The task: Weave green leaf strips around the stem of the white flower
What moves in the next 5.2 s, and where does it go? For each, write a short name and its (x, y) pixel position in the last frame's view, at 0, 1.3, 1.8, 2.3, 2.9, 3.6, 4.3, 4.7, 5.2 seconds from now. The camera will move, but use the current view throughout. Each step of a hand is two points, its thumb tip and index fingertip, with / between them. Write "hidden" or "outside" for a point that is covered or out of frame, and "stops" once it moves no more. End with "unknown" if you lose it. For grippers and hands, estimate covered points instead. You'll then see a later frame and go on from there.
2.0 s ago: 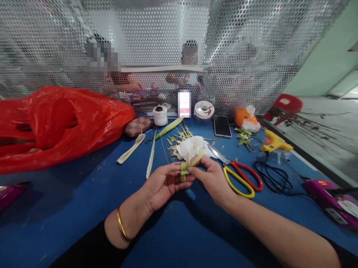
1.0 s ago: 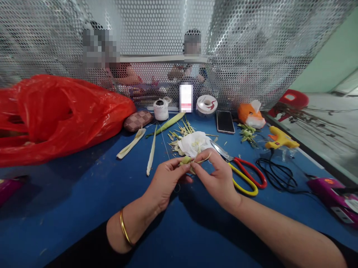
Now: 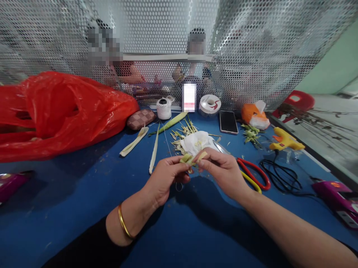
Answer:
woven green leaf strip piece: (189, 160) (191, 165) (189, 160) (194, 167) (200, 179) (192, 168) (180, 155) (188, 160) (183, 159)
left hand: (193, 166)/(195, 164) (197, 173)/(202, 169) (196, 167)/(198, 165) (199, 174)/(202, 174) (205, 188)/(203, 191) (193, 159)/(199, 171) (183, 147)/(189, 152) (190, 151)/(197, 158) (185, 150)/(190, 152)
right hand: (197, 161)/(199, 170) (196, 163)/(196, 166) (198, 163)/(195, 164) (196, 157)/(197, 160) (194, 163)/(198, 165) (198, 157)/(199, 162) (187, 167)/(188, 171) (184, 173)/(187, 177) (186, 183)/(194, 189)

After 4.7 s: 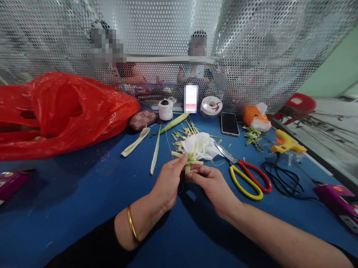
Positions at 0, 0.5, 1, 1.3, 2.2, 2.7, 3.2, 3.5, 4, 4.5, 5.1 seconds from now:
woven green leaf strip piece: (190, 162) (184, 160) (188, 164) (189, 161) (198, 178) (198, 178) (192, 158) (190, 158) (188, 158) (188, 166) (195, 172)
left hand: (192, 152)/(198, 159) (187, 151)/(191, 153) (190, 154)/(193, 164) (189, 153)/(193, 163) (203, 168)/(202, 178) (203, 169)/(202, 177) (197, 163)/(192, 154) (198, 163)/(192, 155) (192, 160)/(188, 154) (198, 162)/(196, 167) (202, 170)/(202, 174)
right hand: (186, 174)/(188, 178) (188, 184)/(195, 190) (196, 163)/(200, 173) (199, 161)/(203, 169) (196, 162)/(200, 169) (200, 158)/(200, 162) (186, 172)/(185, 175) (188, 175)/(193, 182) (188, 175)/(194, 186) (196, 161)/(199, 165) (202, 159)/(204, 165)

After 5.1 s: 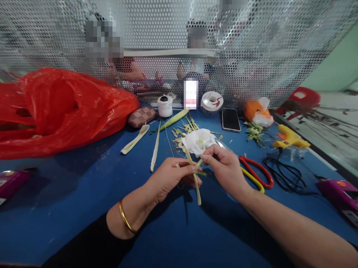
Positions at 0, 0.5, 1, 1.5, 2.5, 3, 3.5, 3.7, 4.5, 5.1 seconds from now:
woven green leaf strip piece: (195, 168) (193, 162) (185, 146) (192, 132) (191, 137) (196, 146) (199, 154) (200, 155) (202, 154) (193, 141)
left hand: (202, 167)/(203, 171) (195, 156)/(197, 160) (187, 149)/(190, 141) (196, 130)/(197, 134) (195, 133)/(192, 132) (199, 139)/(203, 143) (208, 157)/(207, 158) (207, 155)/(208, 160) (206, 152)/(205, 160) (197, 139)/(196, 141)
right hand: (202, 156)/(204, 161) (206, 150)/(204, 145) (186, 162)/(184, 162) (187, 143)/(189, 155) (198, 143)/(199, 151) (201, 131)/(202, 141) (196, 143)/(194, 144) (195, 144)/(197, 150) (201, 136)/(199, 138) (197, 146)/(200, 157)

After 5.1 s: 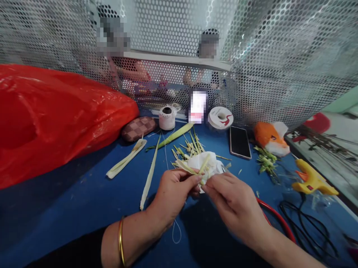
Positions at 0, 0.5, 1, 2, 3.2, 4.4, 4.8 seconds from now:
woven green leaf strip piece: (200, 177) (204, 188) (208, 192) (198, 172) (198, 177) (208, 193) (209, 198)
left hand: (206, 176)/(204, 176) (211, 177)/(215, 189) (215, 189)/(216, 197) (206, 173)/(199, 169) (201, 173)/(199, 172) (215, 192)/(206, 209) (214, 203)/(208, 217)
right hand: (206, 188)/(210, 204) (208, 171)/(211, 182) (209, 175)/(212, 185) (195, 185)/(196, 204) (206, 189)/(203, 201) (207, 177)/(202, 175) (208, 181)/(210, 191)

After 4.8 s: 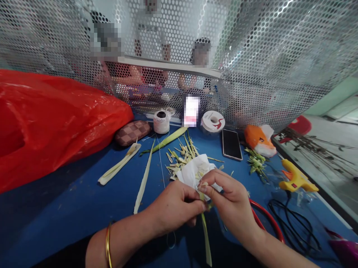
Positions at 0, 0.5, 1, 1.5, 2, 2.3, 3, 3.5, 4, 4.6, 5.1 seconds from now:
woven green leaf strip piece: (202, 201) (191, 174) (196, 178) (199, 182) (201, 201) (202, 200) (196, 174) (199, 177) (198, 180) (201, 184) (203, 183)
left hand: (207, 205)/(201, 220) (192, 164)/(193, 188) (194, 179)/(193, 193) (199, 183)/(197, 194) (209, 205)/(203, 207) (212, 208)/(201, 219) (198, 173)/(204, 174) (201, 185)/(203, 178) (203, 185)/(200, 191) (206, 192)/(204, 196) (204, 184)/(201, 196)
right hand: (201, 184)/(203, 194) (214, 170)/(208, 176) (201, 184)/(205, 201) (207, 175)/(206, 190) (205, 179)/(202, 182) (202, 188)/(203, 196) (221, 167)/(212, 166) (207, 174)/(205, 180) (204, 182)/(203, 185) (201, 179)/(202, 181) (205, 177)/(209, 185)

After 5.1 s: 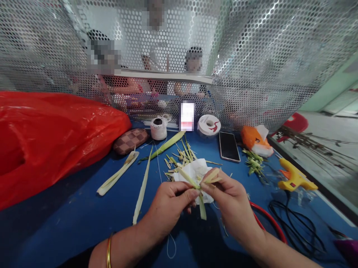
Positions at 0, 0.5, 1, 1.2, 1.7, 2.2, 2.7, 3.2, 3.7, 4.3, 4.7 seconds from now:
woven green leaf strip piece: (200, 188) (191, 180) (201, 196) (198, 198) (200, 185) (196, 183) (197, 188) (203, 186) (203, 185) (201, 189) (199, 191)
left hand: (201, 189)/(199, 202) (193, 175)/(190, 186) (202, 198)/(195, 212) (205, 204)/(196, 217) (199, 185)/(195, 203) (198, 183)/(199, 189) (198, 184)/(197, 193) (204, 187)/(205, 206) (203, 188)/(206, 213) (207, 194)/(202, 217) (200, 183)/(204, 205)
right hand: (201, 182)/(205, 190) (196, 189)/(196, 190) (201, 184)/(199, 185) (196, 194)/(197, 196) (208, 175)/(210, 181) (207, 173)/(202, 170) (192, 197)/(190, 186) (204, 175)/(206, 182) (204, 175)/(205, 183) (200, 183)/(205, 193) (201, 177)/(203, 188)

